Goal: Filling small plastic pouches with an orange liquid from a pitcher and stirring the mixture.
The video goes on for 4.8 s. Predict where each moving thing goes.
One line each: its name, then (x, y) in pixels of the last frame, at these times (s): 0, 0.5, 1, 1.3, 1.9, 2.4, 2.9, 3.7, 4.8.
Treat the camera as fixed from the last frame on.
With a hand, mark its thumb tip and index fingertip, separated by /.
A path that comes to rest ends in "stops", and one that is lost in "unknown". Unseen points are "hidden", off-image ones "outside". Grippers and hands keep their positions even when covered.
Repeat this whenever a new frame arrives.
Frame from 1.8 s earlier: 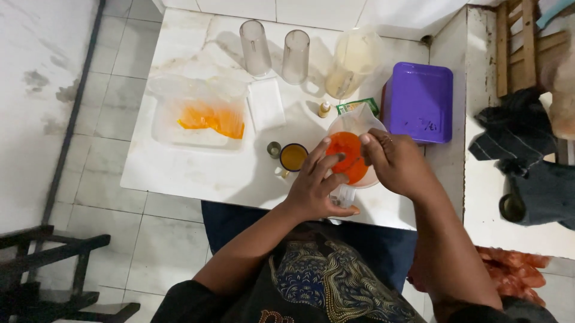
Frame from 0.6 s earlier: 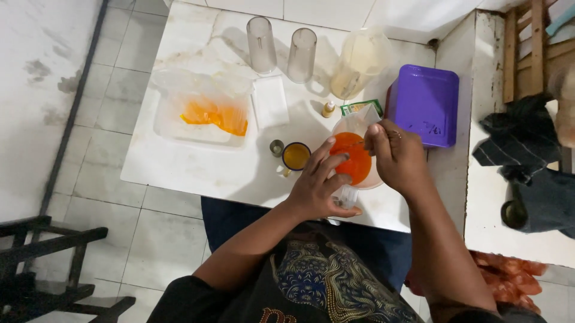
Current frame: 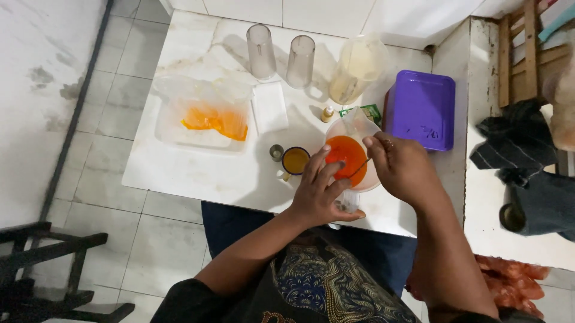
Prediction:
metal spoon: (364, 164) (367, 152) (360, 147) (367, 145) (360, 150) (353, 158) (366, 167) (363, 143) (369, 161)
right hand: (369, 141)/(371, 153) (375, 136)/(379, 144) (366, 134)/(362, 145) (376, 131)/(376, 140) (364, 135)/(361, 150) (361, 148)/(356, 154) (367, 150)/(367, 163) (366, 129)/(368, 139) (372, 143)/(380, 157)

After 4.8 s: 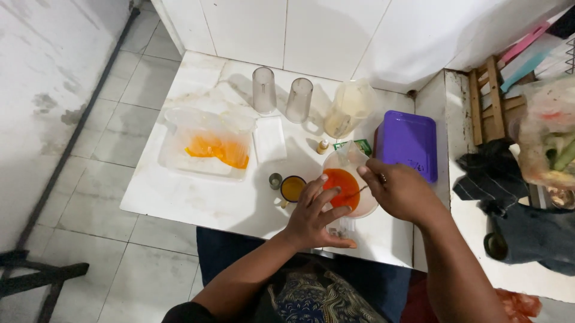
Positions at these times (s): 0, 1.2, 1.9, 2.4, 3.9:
right hand: (364, 172)/(371, 185) (372, 180)/(371, 201) (369, 170)/(377, 184) (364, 171)/(366, 180) (358, 175)/(359, 190)

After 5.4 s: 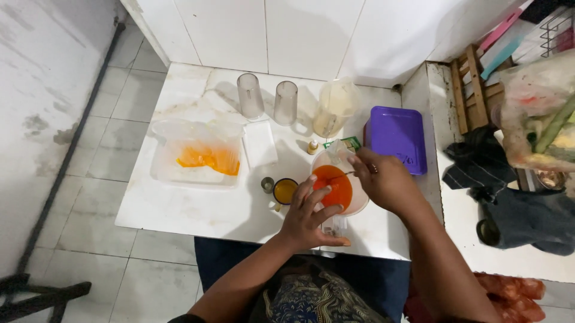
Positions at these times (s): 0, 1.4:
right hand: (351, 163)/(352, 170) (340, 167)/(329, 161)

